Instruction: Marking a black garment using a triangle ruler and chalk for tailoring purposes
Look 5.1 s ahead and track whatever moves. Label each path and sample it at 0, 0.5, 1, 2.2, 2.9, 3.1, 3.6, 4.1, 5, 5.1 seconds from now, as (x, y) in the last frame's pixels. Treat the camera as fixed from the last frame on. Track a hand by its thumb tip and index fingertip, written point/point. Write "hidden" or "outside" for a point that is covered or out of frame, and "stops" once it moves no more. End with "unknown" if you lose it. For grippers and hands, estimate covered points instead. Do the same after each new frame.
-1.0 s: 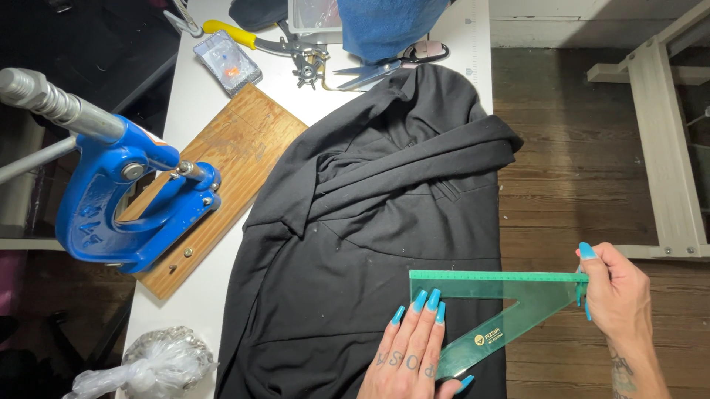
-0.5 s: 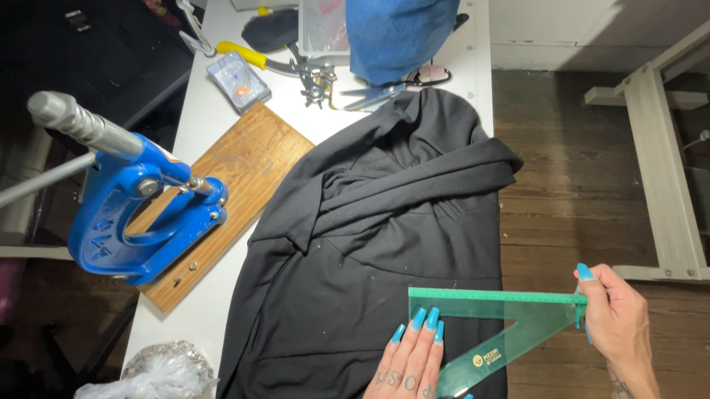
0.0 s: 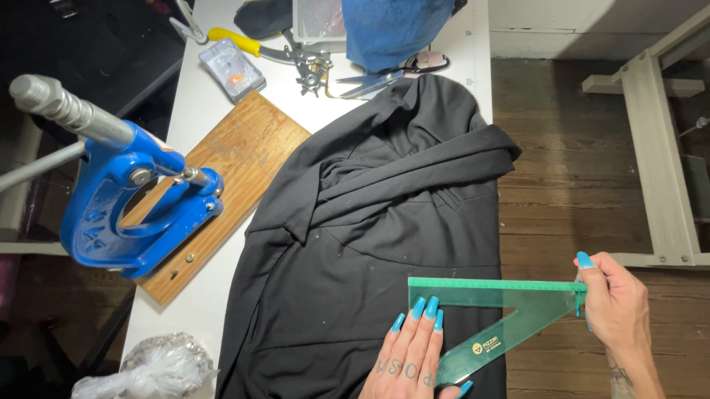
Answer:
green triangle ruler: (475, 319) (473, 319) (473, 320) (464, 327) (466, 327) (468, 327) (476, 321) (516, 324) (496, 362) (503, 378)
black garment: (372, 250) (372, 250) (372, 250) (372, 250) (372, 250) (372, 250) (372, 250) (372, 250) (365, 269) (362, 270)
left hand: (460, 397)/(440, 329) (458, 396)/(440, 326) (455, 396)/(438, 329) (456, 385)/(431, 332) (458, 384)/(434, 333) (457, 386)/(434, 333) (465, 396)/(442, 332) outside/(486, 338) (304, 284)/(281, 234) (303, 280)/(282, 248)
right hand: (585, 260)/(582, 290) (583, 260)/(580, 290) (581, 262)/(578, 291) (455, 280)/(477, 281) (459, 277)/(479, 277) (467, 271)/(487, 277) (592, 272)/(576, 278) (621, 263)/(614, 291) (609, 295)/(614, 328) (619, 307)/(616, 335)

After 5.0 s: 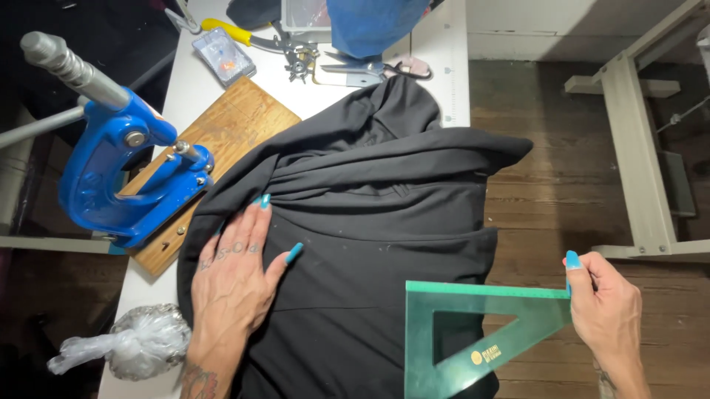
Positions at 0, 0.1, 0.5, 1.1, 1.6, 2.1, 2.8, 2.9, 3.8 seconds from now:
green triangle ruler: (472, 328) (478, 342) (383, 372) outside (452, 340) (405, 365) (444, 316) (434, 303) (427, 297)
black garment: (349, 249) (347, 249) (352, 250) (346, 262) (341, 266) (343, 266) (336, 264) (337, 261) (335, 251)
left hand: (288, 254)/(266, 206) (286, 247)/(266, 217) (404, 217)/(429, 189) (380, 228)/(397, 196) (347, 304)/(350, 245) (392, 223)/(410, 190) (365, 216)/(376, 185) (354, 226)/(359, 202) (418, 370)/(390, 308)
right hand: (573, 260)/(577, 290) (581, 269)/(580, 297) (491, 323)/(494, 342) (432, 377)/outside (568, 270)/(571, 292) (493, 291)/(504, 309) (533, 229)/(546, 258) (518, 218)/(530, 243) (505, 220)/(516, 247)

